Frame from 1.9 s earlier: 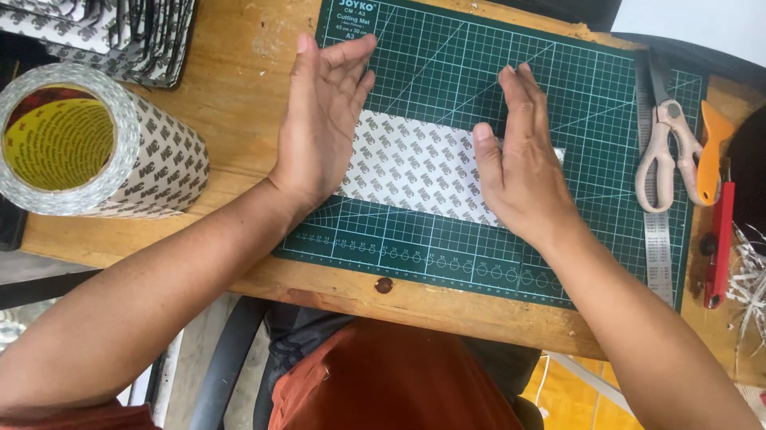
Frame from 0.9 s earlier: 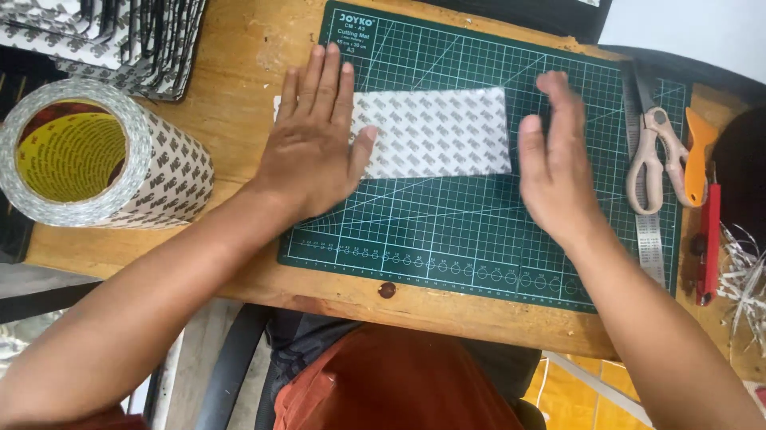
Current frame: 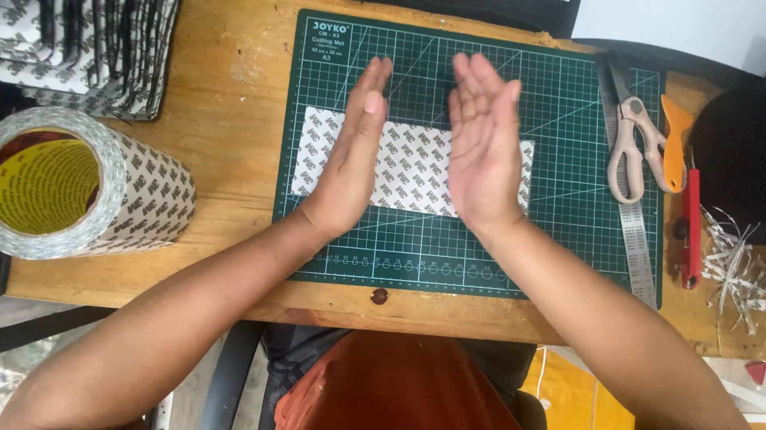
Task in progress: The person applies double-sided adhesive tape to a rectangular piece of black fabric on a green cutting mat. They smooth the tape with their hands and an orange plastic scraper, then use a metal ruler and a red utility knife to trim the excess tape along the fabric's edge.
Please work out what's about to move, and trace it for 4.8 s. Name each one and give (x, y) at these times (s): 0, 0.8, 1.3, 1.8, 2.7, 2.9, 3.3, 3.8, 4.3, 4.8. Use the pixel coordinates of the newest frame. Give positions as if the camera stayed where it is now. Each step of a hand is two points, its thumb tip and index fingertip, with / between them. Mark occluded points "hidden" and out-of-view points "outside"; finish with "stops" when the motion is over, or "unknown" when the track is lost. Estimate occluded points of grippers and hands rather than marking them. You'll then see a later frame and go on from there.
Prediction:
black fabric rectangle with white patterned tape backing: (413, 167) (396, 167) (443, 200) (449, 197) (444, 196) (442, 197) (442, 201) (442, 221) (404, 179) (439, 155)
left hand: (374, 95)/(379, 54) (419, 152)/(413, 130) (453, 242)/(453, 193) (434, 290)/(421, 240) (429, 286)/(419, 241) (428, 288)/(419, 242) (432, 300)/(416, 243) (406, 331)/(426, 296) (330, 212)/(340, 204) (352, 99)/(347, 80)
right hand: (516, 95)/(472, 53) (518, 183)/(519, 151) (486, 306)/(467, 286) (462, 149)/(416, 167) (387, 95)/(360, 125) (419, 10)/(375, 51) outside (559, 146)/(541, 138) (531, 224)/(532, 168) (507, 176)/(502, 161)

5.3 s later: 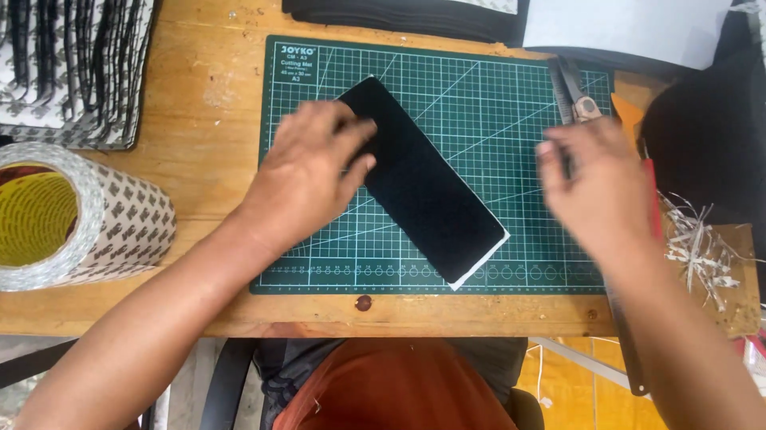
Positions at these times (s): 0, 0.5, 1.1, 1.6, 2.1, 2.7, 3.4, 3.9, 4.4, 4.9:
orange plastic scraper: (627, 129) (624, 130) (629, 128) (611, 121) (434, 161) (390, 104) (468, 208) (458, 225) (526, 227) (522, 216)
left hand: (370, 158)/(372, 119) (377, 189)/(382, 152) (358, 171)/(376, 161) (348, 163)/(373, 149) (379, 215)/(393, 184) (376, 223)/(395, 185) (360, 202)/(392, 175) (372, 199)/(391, 178) (379, 203)/(392, 181) (369, 208)/(401, 184)
right hand: (547, 150)/(553, 136) (598, 147)/(618, 132) (621, 138)/(629, 116) (614, 137)/(609, 98) (425, 176)/(412, 142) (380, 122)/(369, 89) (471, 227)/(446, 190) (468, 254)/(434, 219) (530, 259)/(492, 224) (522, 246)/(498, 212)

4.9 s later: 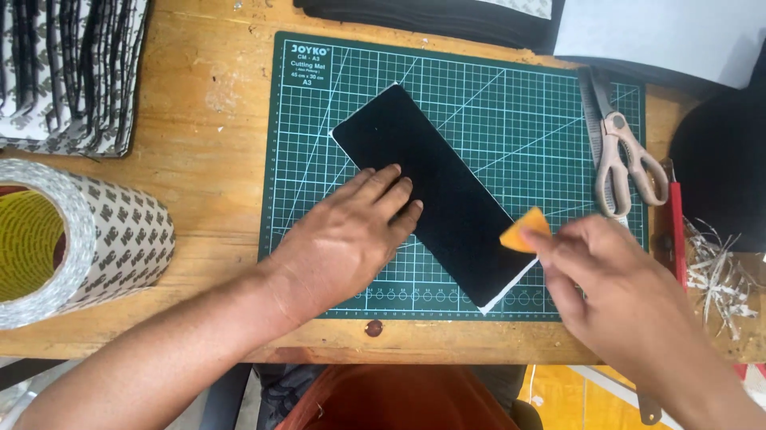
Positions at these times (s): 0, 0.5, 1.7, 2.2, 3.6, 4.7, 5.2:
black fabric rectangle with white patterned tape backing: (438, 197) (438, 202) (431, 194) (437, 191) (408, 257) (404, 244) (403, 244)
orange plastic scraper: (551, 247) (416, 133) (524, 108) (524, 108) (524, 108) (533, 109) (496, 229)
left hand: (385, 228)/(419, 203) (387, 245)/(420, 213) (386, 221)/(417, 189) (401, 204)/(426, 186) (406, 232)/(401, 239) (442, 344)/(424, 263) (449, 347)/(422, 264)
right hand: (546, 275)/(520, 236) (414, 148)/(391, 123) (427, 270)/(445, 202) (474, 252)/(483, 244) (458, 263)/(444, 244) (538, 130)/(557, 119) (502, 251)/(502, 221)

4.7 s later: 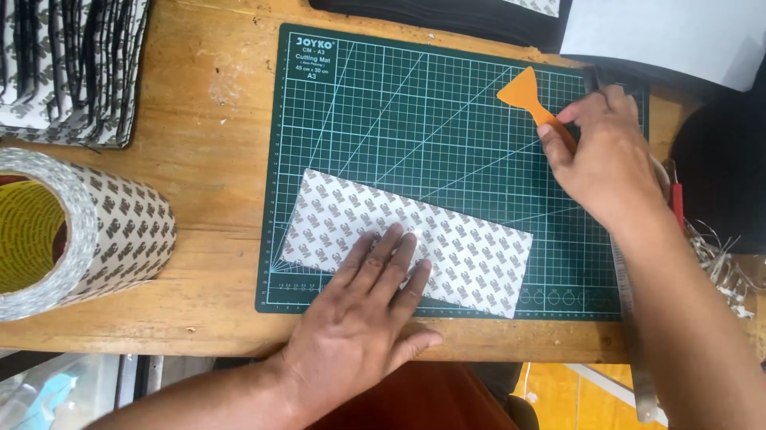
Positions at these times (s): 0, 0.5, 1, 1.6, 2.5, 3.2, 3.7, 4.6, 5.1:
orange plastic scraper: (537, 110) (500, 230) (447, 238) (440, 213) (438, 213) (438, 213) (537, 247) (419, 217) (423, 221)
left hand: (444, 343)/(426, 262) (451, 347)/(425, 263) (448, 343)/(423, 265) (449, 348)/(421, 267) (448, 345)/(423, 265) (446, 339)/(424, 268) (447, 338)/(427, 267) (438, 328)/(406, 266) (436, 328)/(408, 265)
right hand: (542, 130)/(561, 120) (504, 251)/(504, 221) (454, 273)/(449, 219) (445, 233)/(442, 186) (439, 248)/(426, 202) (441, 247)/(419, 198) (548, 280)/(522, 234) (442, 250)/(404, 202) (443, 256)/(407, 208)

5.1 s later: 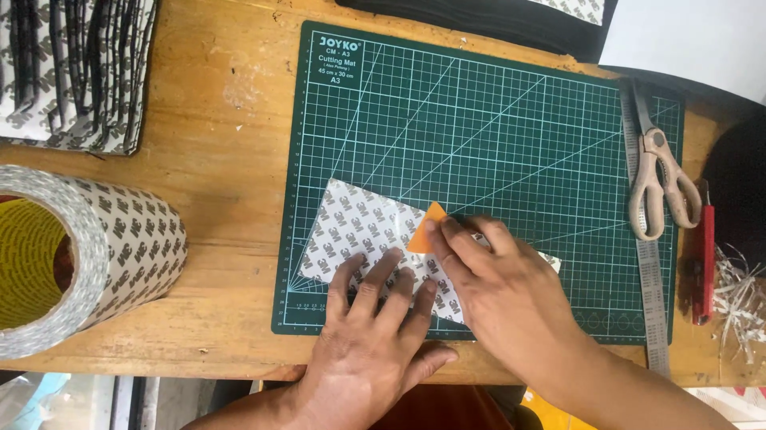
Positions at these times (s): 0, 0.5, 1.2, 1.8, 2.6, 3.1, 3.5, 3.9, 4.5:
black fabric rectangle with white patterned tape backing: (429, 263) (429, 265) (430, 261) (427, 267) (425, 264) (429, 262) (437, 262) (436, 259) (458, 263)
orange plastic scraper: (451, 241) (466, 240) (564, 275) (462, 255) (458, 236) (565, 280) (631, 244) (615, 226) (615, 226)
right hand: (467, 275)/(431, 224) (485, 284)/(444, 225) (581, 310)/(546, 256) (472, 292)/(439, 240) (484, 274)/(436, 223) (579, 312)/(543, 260) (616, 251)/(612, 220) (483, 277)/(512, 220) (533, 301)/(543, 281)

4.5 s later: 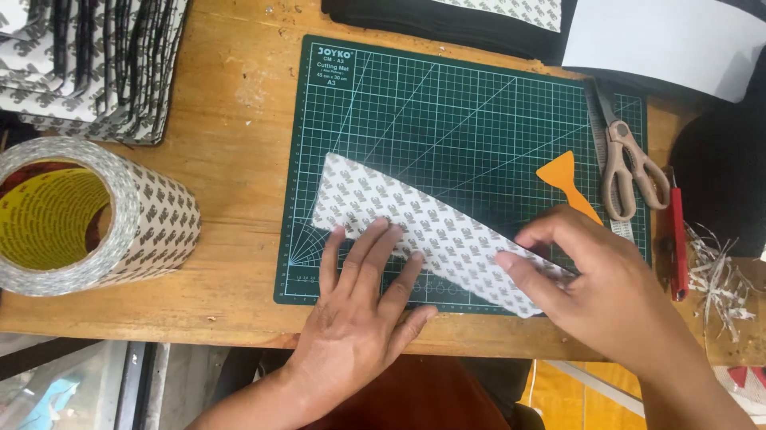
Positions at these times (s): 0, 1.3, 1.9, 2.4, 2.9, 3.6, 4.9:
black fabric rectangle with white patterned tape backing: (438, 234) (402, 227) (396, 240) (403, 233) (413, 214) (426, 215) (423, 213)
orange plastic scraper: (571, 191) (571, 191) (571, 191) (571, 191) (571, 191) (561, 204) (480, 257)
left hand: (438, 311)/(417, 260) (378, 255)/(371, 221) (310, 235)/(323, 182) (308, 234)/(329, 197) (261, 217)/(269, 156) (351, 267)/(350, 227) (332, 265)/(343, 231)
right hand: (506, 265)/(515, 249) (440, 302)/(455, 302) (522, 260)/(524, 255) (520, 255)/(529, 246) (526, 241)/(528, 234) (566, 216)/(577, 206) (519, 272)/(457, 235)

